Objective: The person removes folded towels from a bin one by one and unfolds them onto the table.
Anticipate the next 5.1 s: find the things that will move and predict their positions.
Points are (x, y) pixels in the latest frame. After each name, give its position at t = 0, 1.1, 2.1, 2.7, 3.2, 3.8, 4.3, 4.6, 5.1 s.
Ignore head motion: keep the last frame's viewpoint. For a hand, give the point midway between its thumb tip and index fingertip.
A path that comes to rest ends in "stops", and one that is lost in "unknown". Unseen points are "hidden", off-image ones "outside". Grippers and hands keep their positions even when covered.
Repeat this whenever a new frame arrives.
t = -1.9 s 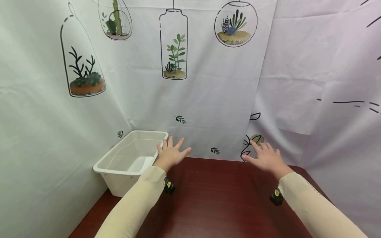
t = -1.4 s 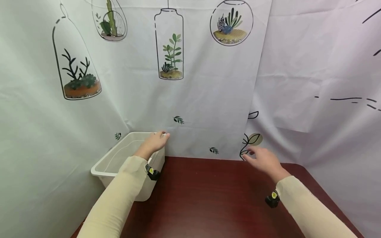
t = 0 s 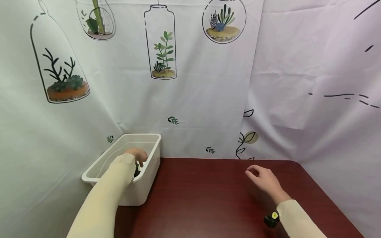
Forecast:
white towel: hidden hidden (141, 137) (152, 126) (165, 127) (186, 136) (194, 145) (198, 152) (203, 157)
right hand: (245, 173) (250, 174) (251, 165) (250, 156) (246, 147) (232, 136) (216, 130) (208, 137) (213, 144)

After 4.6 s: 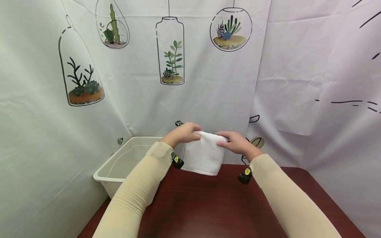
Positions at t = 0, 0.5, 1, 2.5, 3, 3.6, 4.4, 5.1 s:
white towel: (204, 154) (209, 159) (210, 165) (208, 178) (207, 181) stops
left hand: (195, 138) (194, 149) (193, 152) (195, 190) (195, 195) (198, 180) (192, 182) (189, 172)
right hand: (214, 141) (218, 147) (220, 153) (219, 193) (217, 196) (210, 180) (222, 180) (223, 173)

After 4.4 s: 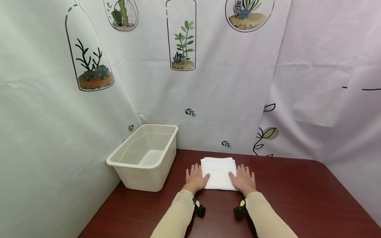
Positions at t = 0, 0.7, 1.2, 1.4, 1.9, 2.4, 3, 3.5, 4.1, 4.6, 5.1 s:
white towel: (218, 173) (219, 174) (219, 173) (219, 173) (219, 169) (218, 166) (218, 165) (217, 168) (218, 173) (218, 178) (218, 190)
left hand: (202, 172) (198, 161) (203, 166) (203, 166) (203, 164) (202, 160) (204, 156) (203, 159) (204, 171) (204, 182) (202, 189)
right hand: (232, 171) (234, 164) (230, 169) (231, 168) (229, 164) (228, 162) (230, 161) (227, 161) (227, 173) (229, 182) (229, 192)

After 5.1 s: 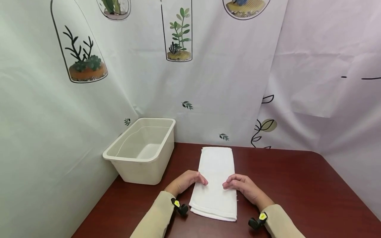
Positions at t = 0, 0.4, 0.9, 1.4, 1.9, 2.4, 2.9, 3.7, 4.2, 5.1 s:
left hand: (200, 182) (202, 178) (212, 179) (214, 186) unknown
right hand: (227, 185) (226, 181) (220, 175) (220, 176) (226, 171) (225, 168) (229, 169) (208, 183) (190, 195) (193, 191)

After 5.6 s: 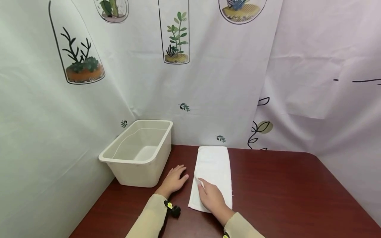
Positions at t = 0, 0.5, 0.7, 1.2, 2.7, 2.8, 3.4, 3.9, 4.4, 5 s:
white towel: (213, 178) (212, 179) (213, 179) (214, 179) (232, 182) stops
left hand: (184, 174) (192, 177) (196, 179) (205, 182) (212, 182) unknown
right hand: (196, 184) (213, 179) (220, 179) (234, 181) (275, 207) (276, 210) (277, 200) (248, 161) (242, 167) (242, 162)

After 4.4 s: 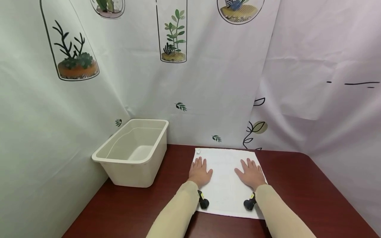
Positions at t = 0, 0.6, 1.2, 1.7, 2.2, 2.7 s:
left hand: (206, 166) (209, 162) (208, 164) (204, 163) (212, 174) (210, 175)
right hand: (237, 166) (238, 161) (229, 163) (243, 161) (226, 175) (236, 176)

